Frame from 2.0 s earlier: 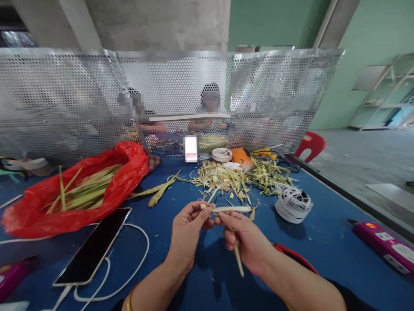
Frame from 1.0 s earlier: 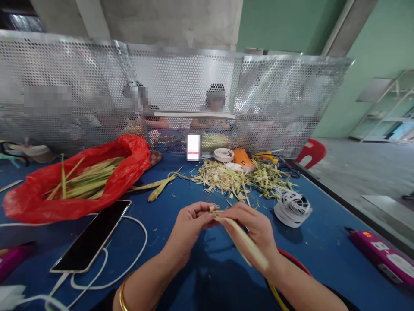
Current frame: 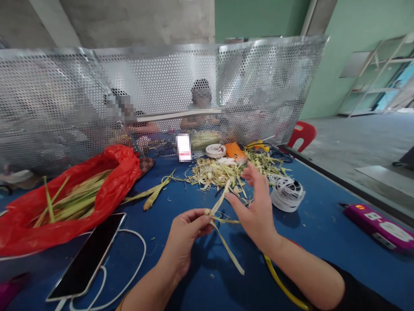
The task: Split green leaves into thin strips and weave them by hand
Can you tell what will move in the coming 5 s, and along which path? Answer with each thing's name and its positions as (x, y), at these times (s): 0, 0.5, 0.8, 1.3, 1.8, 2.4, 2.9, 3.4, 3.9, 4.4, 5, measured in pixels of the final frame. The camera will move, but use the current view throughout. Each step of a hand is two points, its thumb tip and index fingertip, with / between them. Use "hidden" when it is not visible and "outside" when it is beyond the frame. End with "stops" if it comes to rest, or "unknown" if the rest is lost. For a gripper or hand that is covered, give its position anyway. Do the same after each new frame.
pale green leaf split into woven strips: (213, 217) (214, 223) (215, 224) (201, 214) (208, 214) (206, 215) (208, 216) (208, 218) (211, 220) (221, 233) (227, 234)
left hand: (215, 216)/(213, 214) (218, 220)/(218, 220) (219, 219)/(219, 224) (202, 206)/(204, 209) (208, 209)/(210, 213) (205, 208)/(207, 210) (207, 210)/(210, 213) (209, 211)/(211, 214) (211, 217)/(215, 219) (221, 233)/(226, 242) (230, 234)/(237, 235)
right hand: (228, 195)/(234, 172) (217, 214)/(213, 218) (216, 214)/(212, 217) (219, 221)/(205, 219) (233, 194)/(226, 189) (221, 221)/(228, 239) (222, 223)/(230, 240) (219, 227)/(228, 242) (217, 217)/(224, 228) (214, 216)/(220, 223) (229, 190)/(232, 196)

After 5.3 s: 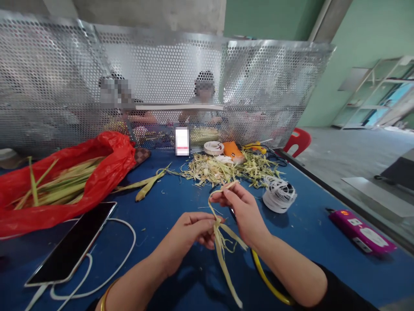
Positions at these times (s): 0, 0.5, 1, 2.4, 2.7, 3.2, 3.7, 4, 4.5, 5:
pale green leaf split into woven strips: (218, 225) (205, 212) (206, 213) (197, 204) (198, 206) (196, 206) (198, 206) (199, 208) (199, 209) (203, 214)
left hand: (220, 222)/(226, 223) (206, 207)/(209, 208) (207, 210)/(207, 215) (202, 203)/(203, 202) (203, 205)/(203, 204) (201, 200)/(199, 199) (195, 196)/(201, 201) (203, 203)/(203, 205) (198, 197)/(201, 213) (205, 204)/(205, 218)
right hand: (224, 188)/(225, 194) (210, 210)/(209, 216) (217, 200)/(212, 205) (203, 223)/(200, 219) (202, 227)/(210, 239) (204, 239)/(213, 244) (212, 207)/(213, 211) (210, 211)/(210, 218) (215, 208)/(212, 214) (212, 207)/(210, 212)

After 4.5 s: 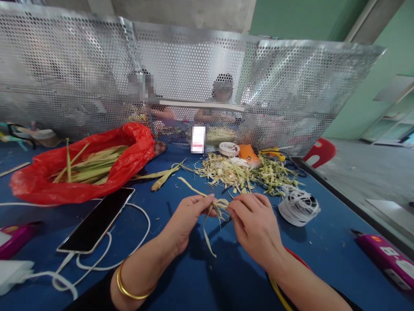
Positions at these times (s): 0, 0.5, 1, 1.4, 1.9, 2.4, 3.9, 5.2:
pale green leaf split into woven strips: (215, 206) (219, 212) (224, 219) (233, 232) (215, 201) (217, 206) (218, 205) (221, 214)
left hand: (216, 195)/(217, 211) (223, 203)/(221, 217) (228, 207)/(228, 224) (238, 227)/(233, 247) (222, 203)/(223, 202) (223, 206)/(221, 199) (217, 196)/(221, 204) (226, 213)/(226, 217)
right hand: (232, 209)/(228, 214) (229, 207)/(226, 212) (231, 202)/(224, 207) (223, 212)/(227, 215) (221, 218)/(218, 221) (218, 222)/(221, 238) (234, 212)/(229, 215) (233, 206)/(228, 212)

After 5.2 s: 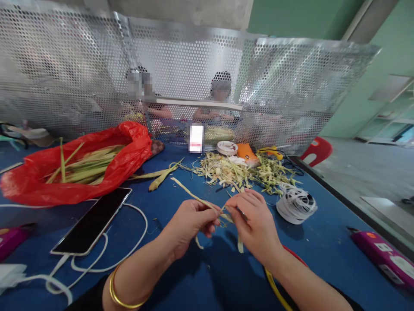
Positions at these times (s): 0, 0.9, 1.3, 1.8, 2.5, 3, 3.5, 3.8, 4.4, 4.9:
pale green leaf split into woven strips: (219, 213) (228, 229) (222, 215) (217, 215) (217, 207) stops
left hand: (224, 212)/(224, 216) (235, 229)/(228, 238) (223, 208)/(226, 224) (224, 210)/(223, 217) (219, 200)/(220, 205) (223, 206)/(221, 205) (222, 208)/(218, 202) (217, 201)/(218, 197) (218, 203)/(217, 199) (220, 204)/(219, 205)
right hand: (232, 205)/(227, 211) (225, 208)/(228, 214) (229, 202)/(226, 209) (228, 207)/(229, 213) (220, 219)/(226, 233) (222, 221)/(228, 234) (222, 225)/(227, 237) (221, 218)/(225, 232) (218, 219)/(221, 234) (225, 208)/(225, 213)

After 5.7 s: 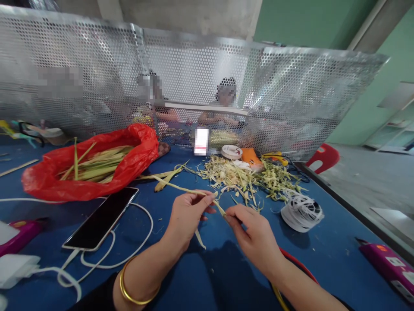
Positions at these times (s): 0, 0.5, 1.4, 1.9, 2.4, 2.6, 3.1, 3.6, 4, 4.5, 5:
pale green leaf split into woven strips: (214, 201) (218, 207) (232, 243) (220, 217) (211, 208) (214, 211) (212, 208) (221, 214) (223, 215) (223, 213) (228, 214)
left hand: (216, 195)/(215, 197) (215, 191)/(221, 203) (239, 235)/(233, 249) (225, 203)/(228, 214) (215, 195)/(220, 200) (218, 198)/(222, 203) (216, 196)/(220, 200) (229, 207)/(231, 214) (223, 203)/(226, 210) (222, 201)/(224, 207) (225, 205)/(227, 212)
right hand: (228, 216)/(226, 224) (235, 205)/(230, 197) (228, 211)/(224, 215) (229, 229)/(222, 230) (218, 238)/(211, 227) (224, 235)/(209, 227) (223, 225)/(218, 227) (219, 237)/(207, 235) (234, 212)/(232, 218) (232, 210)/(229, 218) (230, 204)/(232, 215)

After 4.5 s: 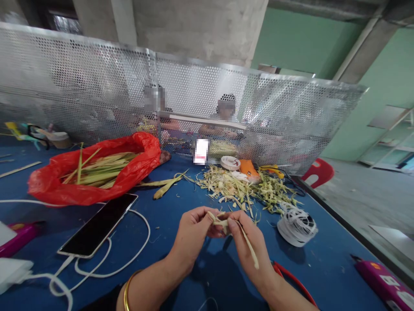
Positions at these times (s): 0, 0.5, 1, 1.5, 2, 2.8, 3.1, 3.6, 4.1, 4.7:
pale green leaf split into woven strips: (221, 223) (226, 224) (217, 214) (221, 224) (226, 232) (227, 224) (221, 218) (224, 226) (225, 224) (222, 219)
left hand: (220, 211)/(222, 217) (223, 215)/(225, 222) (213, 207)/(217, 210) (222, 213)/(223, 222) (235, 231)/(232, 238) (233, 226)/(233, 226) (221, 212)/(220, 217) (228, 222)/(227, 229) (229, 223)/(227, 229) (223, 220)/(226, 222)
right hand: (230, 220)/(227, 228) (228, 215)/(230, 226) (226, 216)/(224, 209) (230, 235)/(223, 225) (230, 222)/(230, 233) (230, 215)/(233, 225) (229, 229)/(220, 218) (244, 221)/(238, 221) (250, 213)/(245, 214) (235, 220)/(232, 222)

